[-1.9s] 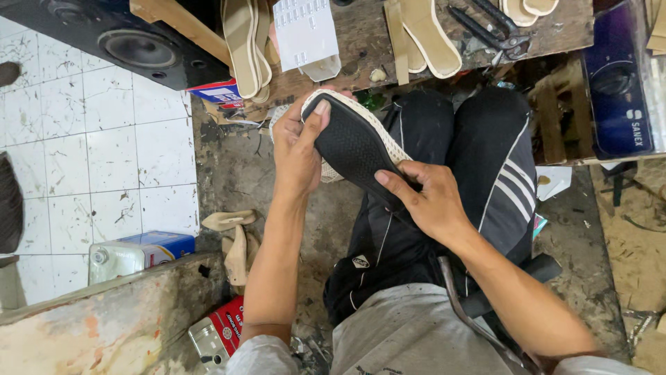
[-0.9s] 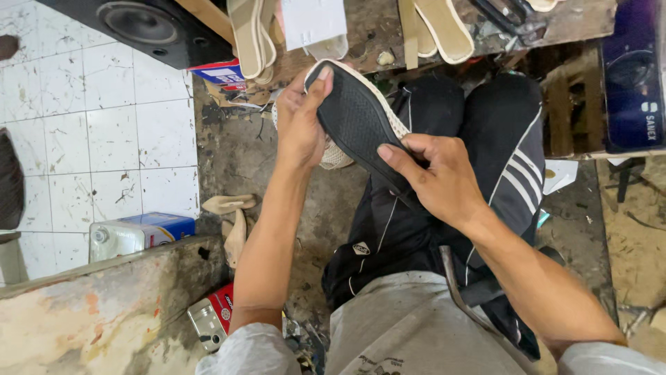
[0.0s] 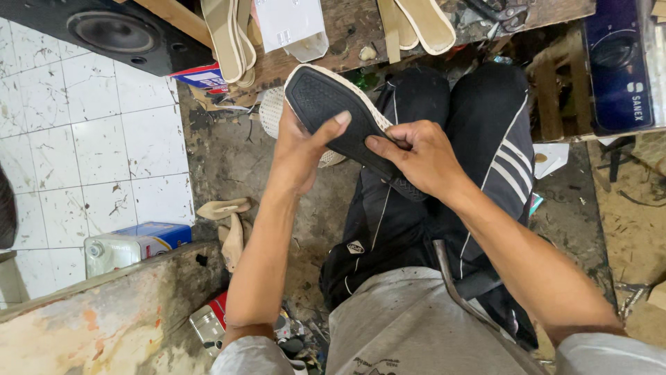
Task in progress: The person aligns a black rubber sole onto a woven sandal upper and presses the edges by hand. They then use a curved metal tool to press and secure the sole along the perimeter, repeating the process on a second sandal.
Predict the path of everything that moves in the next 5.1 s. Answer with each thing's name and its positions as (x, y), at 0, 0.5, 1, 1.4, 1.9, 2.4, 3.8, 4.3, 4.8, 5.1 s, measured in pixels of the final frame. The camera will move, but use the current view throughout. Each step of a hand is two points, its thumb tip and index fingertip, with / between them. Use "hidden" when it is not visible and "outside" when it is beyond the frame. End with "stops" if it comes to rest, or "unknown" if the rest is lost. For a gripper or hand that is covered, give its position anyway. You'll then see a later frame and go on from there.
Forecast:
cream woven shoe with black sole on a wooden last: (354, 127) (369, 136) (458, 175) (447, 214) (450, 208) (452, 205) (448, 223) (442, 202) (455, 141) (455, 138)
left hand: (336, 111)/(317, 78) (368, 135)/(328, 93) (407, 208)/(379, 177) (437, 226)/(426, 194) (446, 209)/(434, 181) (447, 205)/(433, 181) (474, 222)/(455, 163) (464, 209)/(449, 154) (471, 187)/(481, 120) (472, 182)/(480, 125)
right hand: (370, 142)/(381, 154) (401, 162)/(407, 169) (487, 192)/(519, 166) (460, 218)/(481, 188) (463, 216)/(484, 185) (463, 218)/(485, 189) (465, 240)/(470, 197) (448, 246)/(503, 193) (464, 172)/(497, 148) (472, 170)/(496, 155)

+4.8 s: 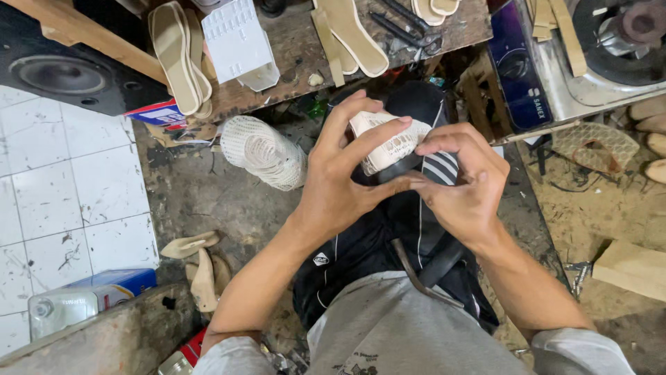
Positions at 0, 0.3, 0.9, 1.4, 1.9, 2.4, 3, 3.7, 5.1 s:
cream woven shoe with black sole on a wooden last: (389, 146) (389, 143) (388, 141) (360, 146) (369, 148) (371, 146) (378, 149) (378, 151) (373, 161)
left hand: (409, 184)/(404, 124) (409, 179)/(404, 128) (407, 167)/(396, 136) (363, 173)/(352, 143) (364, 177)/(348, 147) (359, 169)/(346, 150) (398, 166)/(389, 141) (417, 164)/(414, 136) (365, 181)/(345, 153)
right hand: (403, 173)/(424, 148) (411, 171)/(425, 154) (401, 168)/(421, 148) (368, 175)/(388, 148) (378, 173)/(383, 158) (390, 167)/(397, 144) (411, 166)/(419, 147) (429, 163)/(442, 145) (373, 189)/(384, 155)

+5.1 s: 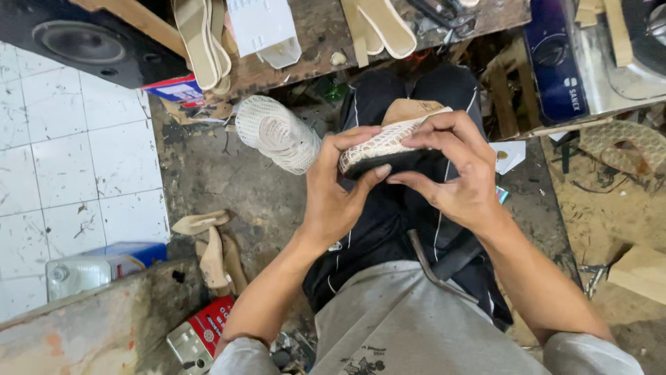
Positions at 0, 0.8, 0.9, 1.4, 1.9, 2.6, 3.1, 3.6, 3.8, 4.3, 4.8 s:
cream woven shoe with black sole on a wooden last: (398, 144) (399, 141) (400, 139) (385, 142) (377, 146) (387, 139) (387, 136) (385, 133) (385, 135) (388, 134) (377, 139)
left hand: (388, 164)/(369, 133) (389, 183)/(387, 151) (383, 176)/(382, 148) (373, 176)/(366, 145) (357, 174)/(352, 150) (396, 167)/(384, 159) (399, 162)/(388, 158) (384, 169)/(379, 153) (381, 169)/(374, 161) (386, 160)/(377, 148) (368, 171)/(354, 133)
right hand: (394, 174)/(410, 138) (393, 179)/(405, 167) (386, 176)/(404, 159) (383, 176)/(389, 163) (384, 181)/(391, 127) (438, 158)/(437, 141) (434, 157)/(423, 117) (426, 158)/(415, 125) (409, 168)/(405, 146) (403, 156)/(408, 136) (391, 166)/(387, 133)

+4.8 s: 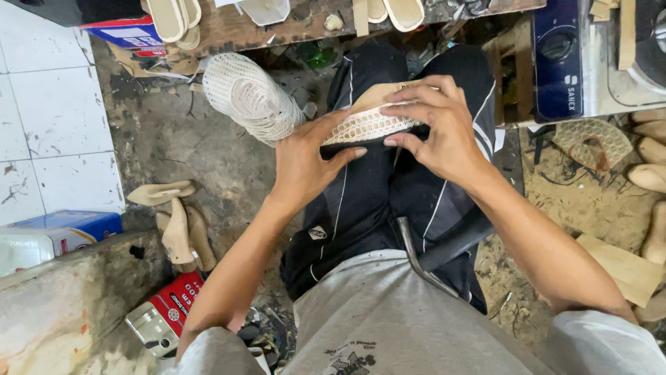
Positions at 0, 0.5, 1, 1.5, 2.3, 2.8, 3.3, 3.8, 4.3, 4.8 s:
cream woven shoe with black sole on a wooden last: (375, 121) (372, 124) (376, 120) (364, 128) (401, 191) (389, 190) (382, 180) (362, 170) (393, 188) (395, 193)
curved metal cobbler's hammer with black handle: (430, 261) (430, 261) (430, 261) (430, 261) (430, 261) (430, 261) (430, 261) (432, 263) (473, 270) (510, 226)
left hand: (361, 155)/(350, 112) (356, 149)/(348, 119) (334, 149)/(332, 124) (286, 136)/(297, 123) (391, 177)/(392, 149) (384, 182)/(383, 149) (360, 148)/(378, 123) (328, 88)/(374, 107) (391, 111)/(415, 117) (411, 99)/(434, 128)
right hand: (386, 150)/(385, 114) (370, 150)/(378, 117) (394, 146)/(385, 107) (392, 152)/(378, 100) (409, 188)/(420, 142) (394, 176)/(402, 138) (368, 207)/(411, 132) (420, 256)/(415, 238) (468, 284)/(464, 257) (476, 218)/(468, 199)

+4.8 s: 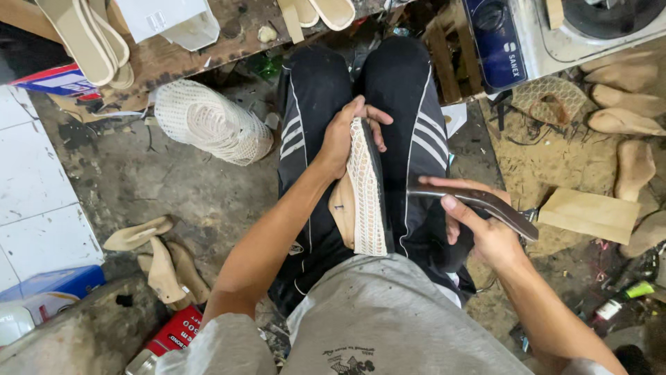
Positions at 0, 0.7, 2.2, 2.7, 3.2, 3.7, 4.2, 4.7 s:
cream woven shoe with black sole on a wooden last: (362, 192) (367, 185) (366, 196) (365, 194) (364, 191) (364, 190) (368, 202) (373, 145)
curved metal cobbler's hammer with black handle: (473, 206) (437, 170) (435, 162) (433, 144) (429, 127) (420, 118) (422, 87) (484, 156)
left hand: (358, 95)/(388, 120) (360, 86)/(388, 113) (353, 111)/(384, 141) (355, 116)/(386, 147) (356, 116)/(387, 147) (358, 117)/(387, 148) (359, 111)/(385, 132) (381, 78)/(436, 83)
right hand: (442, 203)/(432, 185) (424, 167)/(409, 154) (412, 171)/(405, 164) (409, 165)/(402, 154) (404, 154)/(398, 141) (399, 141)/(392, 129) (395, 129)/(387, 122) (475, 156)/(459, 127)

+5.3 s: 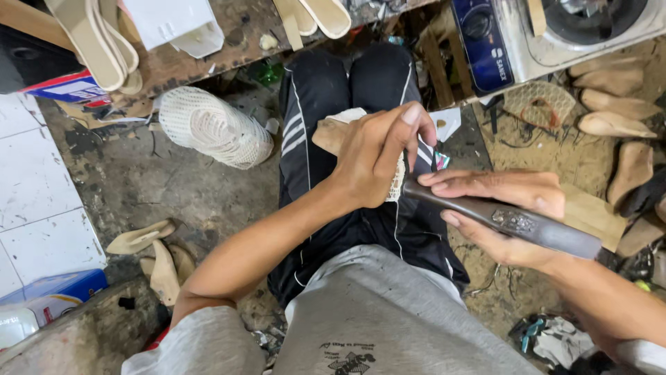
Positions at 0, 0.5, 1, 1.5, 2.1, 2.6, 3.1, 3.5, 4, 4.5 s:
cream woven shoe with black sole on a wooden last: (364, 154) (366, 153) (358, 159) (349, 169) (363, 160) (363, 160) (363, 162) (363, 164) (365, 165) (375, 165)
curved metal cobbler's hammer with black handle: (502, 219) (498, 219) (500, 212) (439, 235) (469, 246) (465, 239) (455, 217) (457, 204) (457, 185) (456, 196)
left hand: (406, 107)/(422, 140) (415, 130)/(423, 158) (403, 150)/(416, 167) (342, 176)/(337, 151) (373, 175)/(364, 169) (377, 186)/(355, 171) (380, 191)/(357, 175) (381, 194)/(356, 176) (383, 198)/(358, 176) (387, 191)/(360, 174)
right hand: (452, 209)/(446, 189) (456, 219)/(448, 197) (439, 219)/(430, 196) (423, 242)/(409, 221) (433, 246)/(425, 229) (431, 232)/(427, 219) (433, 216)/(428, 208) (427, 199)/(423, 191) (428, 188)/(426, 181) (435, 194)/(424, 184)

